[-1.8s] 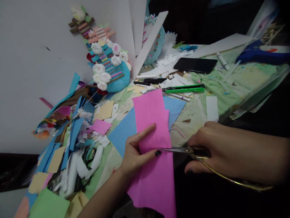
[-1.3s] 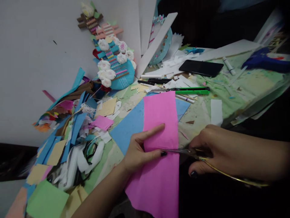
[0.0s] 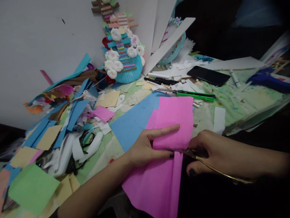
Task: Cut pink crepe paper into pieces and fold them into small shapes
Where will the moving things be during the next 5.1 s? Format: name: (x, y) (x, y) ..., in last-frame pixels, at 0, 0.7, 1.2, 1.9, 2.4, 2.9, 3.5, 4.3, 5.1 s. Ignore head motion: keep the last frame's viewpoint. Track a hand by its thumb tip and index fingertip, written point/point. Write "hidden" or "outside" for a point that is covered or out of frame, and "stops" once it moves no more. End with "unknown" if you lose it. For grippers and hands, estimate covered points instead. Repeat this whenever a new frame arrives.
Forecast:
gold-handled scissors: (193, 155) (190, 156) (190, 155) (189, 154) (189, 153) (189, 152) (189, 152) (192, 143) (195, 120)
large pink crepe paper sheet: (156, 179) (154, 181) (154, 180) (155, 180) (156, 179) (156, 179) (156, 179) (154, 170) (145, 138)
rectangular pink crepe paper piece: hidden hidden hidden hidden hidden hidden hidden (167, 118) (120, 97)
left hand: (176, 156)/(176, 126) (180, 159)/(181, 128) (180, 158)/(181, 127) (180, 159)/(182, 128) (181, 161)/(181, 127) (181, 159)/(181, 127) (180, 161)/(181, 126) (173, 149)/(170, 115) (139, 112)/(126, 91)
right hand: (185, 172)/(193, 169) (182, 175)/(180, 169) (180, 174)/(170, 153) (184, 176)/(163, 146) (185, 176)/(168, 151) (184, 174)/(167, 149) (184, 174)/(166, 148) (188, 162)/(191, 144) (185, 127)/(192, 125)

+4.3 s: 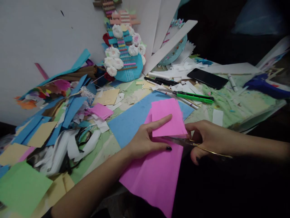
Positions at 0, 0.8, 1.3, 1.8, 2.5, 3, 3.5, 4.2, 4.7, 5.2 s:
gold-handled scissors: (191, 144) (195, 121) (190, 116) (162, 101) (155, 90) (159, 89) stops
large pink crepe paper sheet: (154, 170) (146, 137) stops
rectangular pink crepe paper piece: (168, 118) (120, 95) (122, 92) (133, 90) (134, 101) (133, 101) (132, 97) (138, 100) (141, 100) (141, 103)
pale yellow paper template: hidden hidden hidden hidden hidden hidden hidden hidden (139, 87) (129, 89)
left hand: (173, 149)/(171, 115) (139, 111)/(127, 89) (138, 106)/(124, 87) (154, 123)/(141, 91) (127, 103)/(123, 97) (130, 106)/(125, 102) (129, 103)/(124, 100) (120, 101)/(114, 98) (132, 107)/(132, 106) (128, 106)/(129, 110)
right hand: (187, 162)/(190, 144) (185, 128)/(191, 125) (174, 116)/(176, 117) (148, 100)/(152, 102) (148, 99)/(147, 96) (151, 100)/(150, 94) (151, 97)/(150, 92) (152, 97)/(148, 92) (154, 97)/(151, 90) (152, 99)/(148, 92)

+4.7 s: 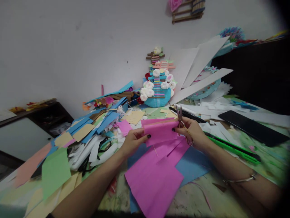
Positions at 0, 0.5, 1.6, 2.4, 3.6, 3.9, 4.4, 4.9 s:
gold-handled scissors: (182, 124) (181, 125) (198, 117) (187, 120) (182, 124) (184, 123) stops
rectangular pink crepe paper piece: (160, 131) (159, 133) (176, 120) (166, 123) (161, 134) (162, 131) (160, 131) (158, 131)
small pink crepe paper piece: hidden hidden (148, 135) (147, 140) (147, 146) (147, 139) hidden hidden
pale yellow paper template: (161, 123) (152, 122) (129, 125) (118, 147) stops
left hand: (150, 135)/(151, 134) (147, 133)/(147, 136) (129, 122)/(129, 127) (143, 133)/(145, 127) (148, 141)/(152, 139) (145, 137)/(151, 132) (158, 138)/(157, 145) (156, 135)/(159, 143)
right hand: (174, 131)/(172, 123) (172, 133)/(169, 125) (186, 119)/(188, 115) (177, 123)/(181, 122) (172, 130)/(173, 125) (174, 127)/(176, 123) (172, 128)/(176, 124) (173, 128)/(174, 115)

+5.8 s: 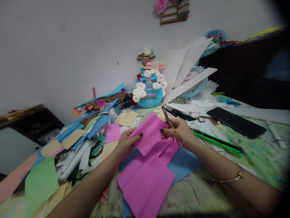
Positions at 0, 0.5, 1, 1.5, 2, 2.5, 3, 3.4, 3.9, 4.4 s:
gold-handled scissors: (170, 124) (169, 126) (168, 129) (166, 131) (168, 134) (163, 146) (163, 148) (164, 149) (164, 149) (164, 135)
rectangular pink crepe paper piece: (148, 133) (151, 147) (149, 152) (147, 157) (140, 157) (139, 163) (140, 164) (140, 164) (139, 165) (137, 158)
left hand: (144, 136)/(145, 131) (146, 142)/(149, 133) (149, 140)/(151, 137) (146, 137)/(147, 142) (139, 137)/(129, 145) (143, 142)/(133, 149) (144, 143)/(135, 150) (144, 143)/(135, 150) (144, 143)/(134, 150) (140, 137)/(138, 144)
right hand: (161, 130)/(162, 127) (162, 134)/(160, 129) (160, 137)/(159, 134) (160, 140)/(159, 137) (161, 144)/(157, 140) (157, 157)/(158, 158) (156, 157)/(159, 157) (157, 156)/(159, 159) (155, 156)/(158, 160) (158, 142)/(164, 146)

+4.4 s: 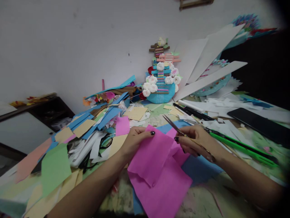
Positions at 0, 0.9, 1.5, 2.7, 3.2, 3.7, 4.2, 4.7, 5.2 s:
gold-handled scissors: (182, 134) (183, 135) (183, 140) (178, 144) stops
rectangular pink crepe paper piece: (152, 156) (159, 160) (155, 161) (155, 160) stops
left hand: (155, 133)/(152, 141) (161, 137)/(155, 147) (164, 143)/(160, 144) (161, 144)/(159, 143) (159, 142)/(156, 141) (161, 144)/(159, 142) (161, 145)/(156, 147) (161, 144)/(153, 148) (161, 143)/(157, 145)
right hand: (175, 141)/(181, 146) (173, 144)/(176, 144) (173, 147)/(179, 149) (171, 154)/(175, 149) (171, 156)/(172, 149) (171, 155)/(177, 152) (170, 156)/(183, 154) (171, 153)/(185, 154) (170, 156)/(179, 153)

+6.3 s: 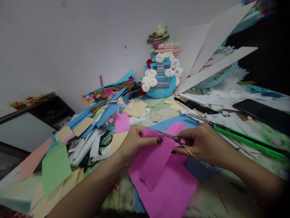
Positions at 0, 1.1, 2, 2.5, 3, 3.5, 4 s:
gold-handled scissors: (179, 140) (182, 138) (181, 139) (187, 132) (193, 121) (201, 115) (228, 121)
rectangular pink crepe paper piece: (155, 158) (150, 148) (150, 148) (150, 148) (135, 126) (136, 131) (174, 135)
left hand: (162, 140)/(155, 144) (156, 134)/(154, 133) (156, 134)/(155, 132) (155, 132)/(153, 131) (134, 112)/(132, 113) (140, 115)/(139, 117) (180, 113)/(177, 117)
right hand: (173, 148)/(188, 150) (174, 149)/(180, 146) (174, 149)/(189, 150) (173, 138)/(191, 143) (183, 124)/(187, 119) (208, 117)/(206, 118) (179, 133)/(171, 117)

